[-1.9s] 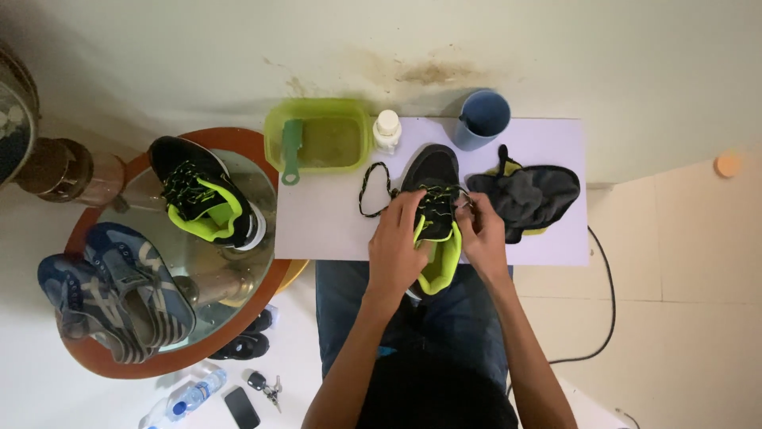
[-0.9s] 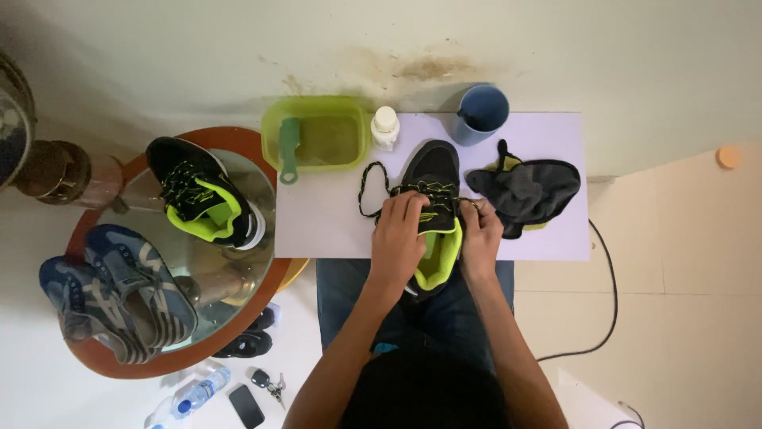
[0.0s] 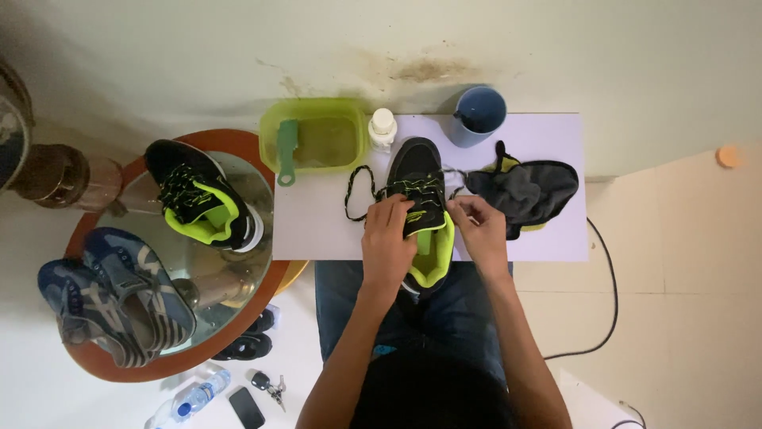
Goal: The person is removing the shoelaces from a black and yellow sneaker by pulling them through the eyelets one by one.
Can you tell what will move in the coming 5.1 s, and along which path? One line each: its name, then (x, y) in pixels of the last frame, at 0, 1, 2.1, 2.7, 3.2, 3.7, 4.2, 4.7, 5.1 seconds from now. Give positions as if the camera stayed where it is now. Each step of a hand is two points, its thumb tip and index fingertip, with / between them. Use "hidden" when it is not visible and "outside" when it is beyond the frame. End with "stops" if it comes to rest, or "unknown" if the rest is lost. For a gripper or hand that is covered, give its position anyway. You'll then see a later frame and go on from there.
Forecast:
left hand: (408, 227)/(411, 205) (410, 223)/(408, 201) (413, 228)/(401, 191) (413, 231)/(402, 192) (412, 230)/(402, 191) (431, 239)/(404, 187) (410, 192)/(402, 191) (398, 182)/(395, 184) (401, 183)/(398, 188)
right hand: (450, 203)/(450, 202) (450, 202)/(450, 200) (447, 199)/(447, 189) (475, 195)/(470, 198) (468, 168)/(463, 187) (460, 188)/(474, 180) (421, 210)/(416, 177) (440, 207)/(433, 169) (444, 206)/(437, 170)

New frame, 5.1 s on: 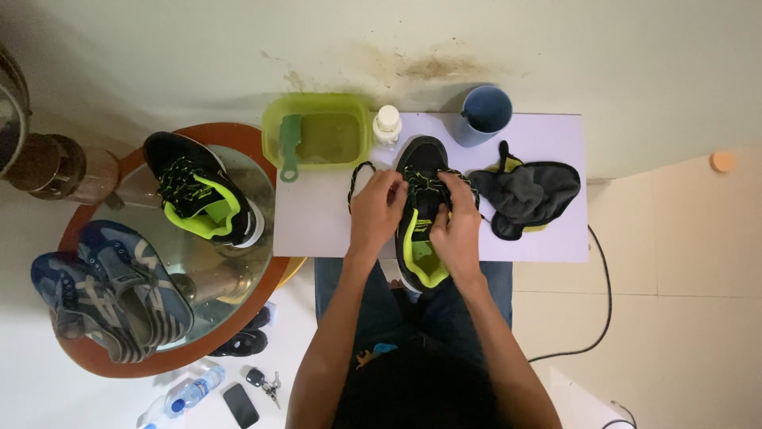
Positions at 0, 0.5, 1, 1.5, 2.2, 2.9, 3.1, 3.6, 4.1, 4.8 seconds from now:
black and yellow speckled shoelace: (419, 181) (413, 181) (411, 179) (407, 179) (393, 176) (391, 182) (391, 191) (388, 188) (382, 185) (377, 187)
left hand: (406, 182)/(402, 187) (374, 175)/(381, 177) (390, 175)/(392, 188) (408, 180)/(401, 194) (370, 177)/(379, 175) (412, 193)/(400, 221) (412, 210)/(409, 228) (406, 188)/(402, 192) (376, 191)/(378, 189) (409, 189)/(395, 186)

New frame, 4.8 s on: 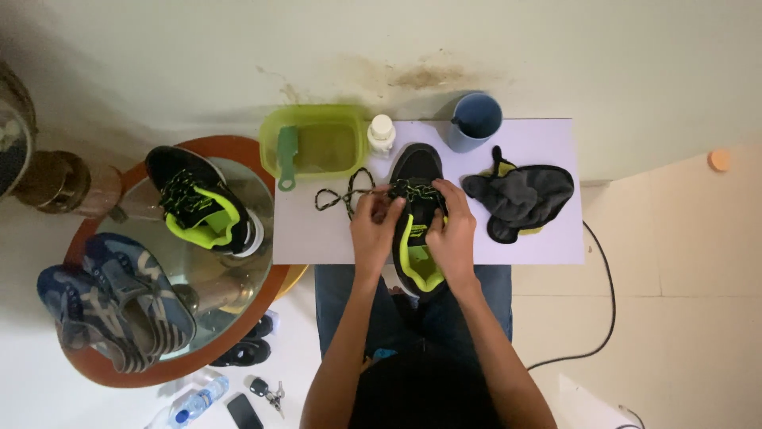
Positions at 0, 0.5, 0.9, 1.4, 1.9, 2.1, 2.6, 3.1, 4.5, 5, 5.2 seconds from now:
left hand: (402, 194)/(389, 191) (396, 187)/(392, 195) (347, 205)/(369, 208) (341, 201)/(362, 210) (341, 205)/(358, 208) (339, 199)/(347, 204) (379, 207)/(369, 216) (448, 228)/(434, 208) (435, 230)/(416, 207) stops
right hand: (442, 210)/(436, 180) (442, 210)/(435, 179) (441, 210)/(434, 179) (440, 211)/(430, 184) (441, 208)/(429, 182) (442, 209)/(430, 183) (445, 190)/(440, 186) (439, 195)/(438, 193) (443, 200)/(444, 196) (478, 179)/(473, 185) (451, 190)/(450, 185)

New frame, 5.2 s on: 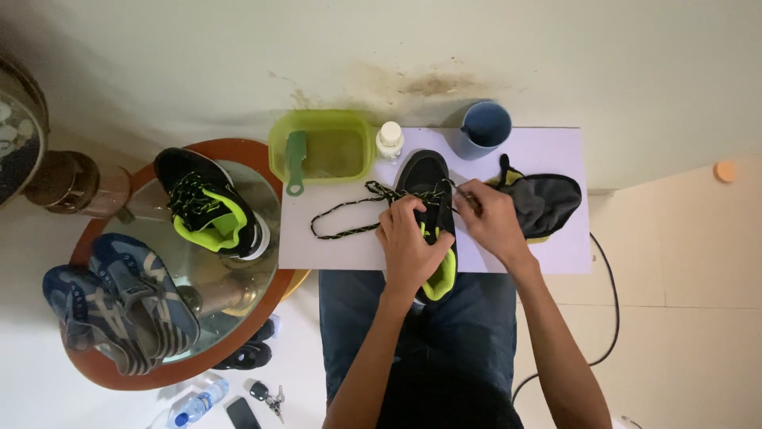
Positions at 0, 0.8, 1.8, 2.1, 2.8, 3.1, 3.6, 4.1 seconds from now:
black and yellow speckled shoelace: (393, 198) (411, 193) (413, 193) (412, 191) (412, 190) (404, 185) (410, 189) (413, 191)
left hand: (442, 236)/(425, 214) (441, 237)/(423, 214) (441, 238)/(423, 215) (441, 239)/(422, 214) (443, 239)/(414, 193) stops
right hand: (459, 198)/(458, 193) (450, 215)/(460, 204) (449, 208)/(452, 204) (463, 206)/(465, 214) (454, 191)/(459, 181) (421, 193)/(423, 191) (440, 173)/(432, 188) (482, 173)/(479, 171)

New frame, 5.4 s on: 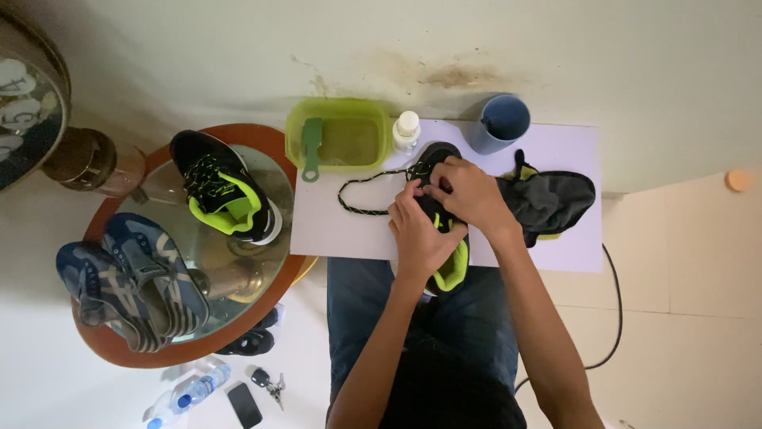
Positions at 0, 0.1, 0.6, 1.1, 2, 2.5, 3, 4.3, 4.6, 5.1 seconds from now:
black and yellow speckled shoelace: (419, 175) (419, 175) (423, 176) (421, 174) (415, 173) (413, 172) (403, 171) (403, 174) (414, 169) (428, 171)
left hand: (459, 230)/(420, 182) (459, 231)/(421, 182) (455, 230)/(422, 184) (457, 229)/(423, 182) (457, 230)/(423, 183) (462, 224)/(422, 184) (457, 219)/(413, 179) (453, 220)/(415, 184) (440, 213)/(421, 183) (432, 181)/(421, 180)
right hand: (428, 188)/(435, 186) (432, 186)/(437, 187) (438, 167)/(443, 158) (433, 186)/(434, 186) (432, 184)/(434, 182) (438, 189)/(441, 196) (429, 184)/(423, 184) (414, 171)/(403, 170) (436, 151)/(420, 143) (457, 190)/(473, 157)

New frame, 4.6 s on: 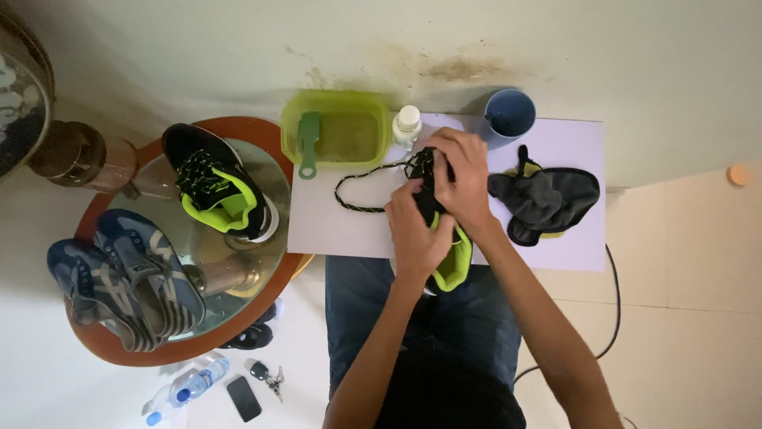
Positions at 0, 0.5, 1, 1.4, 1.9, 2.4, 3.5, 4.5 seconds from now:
black and yellow speckled shoelace: (416, 168) (429, 169) (432, 176) (434, 179) (451, 176) (440, 176) (445, 178) (473, 185)
left hand: (442, 213)/(422, 182) (433, 179)/(422, 178) (417, 173)/(409, 171) (481, 234)/(462, 205) (464, 228)/(444, 208) (460, 229)/(440, 207) stops
right hand: (438, 149)/(421, 141) (459, 188)/(476, 155) (487, 185)/(488, 166) (461, 181)/(463, 178) (516, 177)/(509, 176) (474, 193)/(473, 192) (475, 195)/(472, 187) (490, 189)/(487, 197)

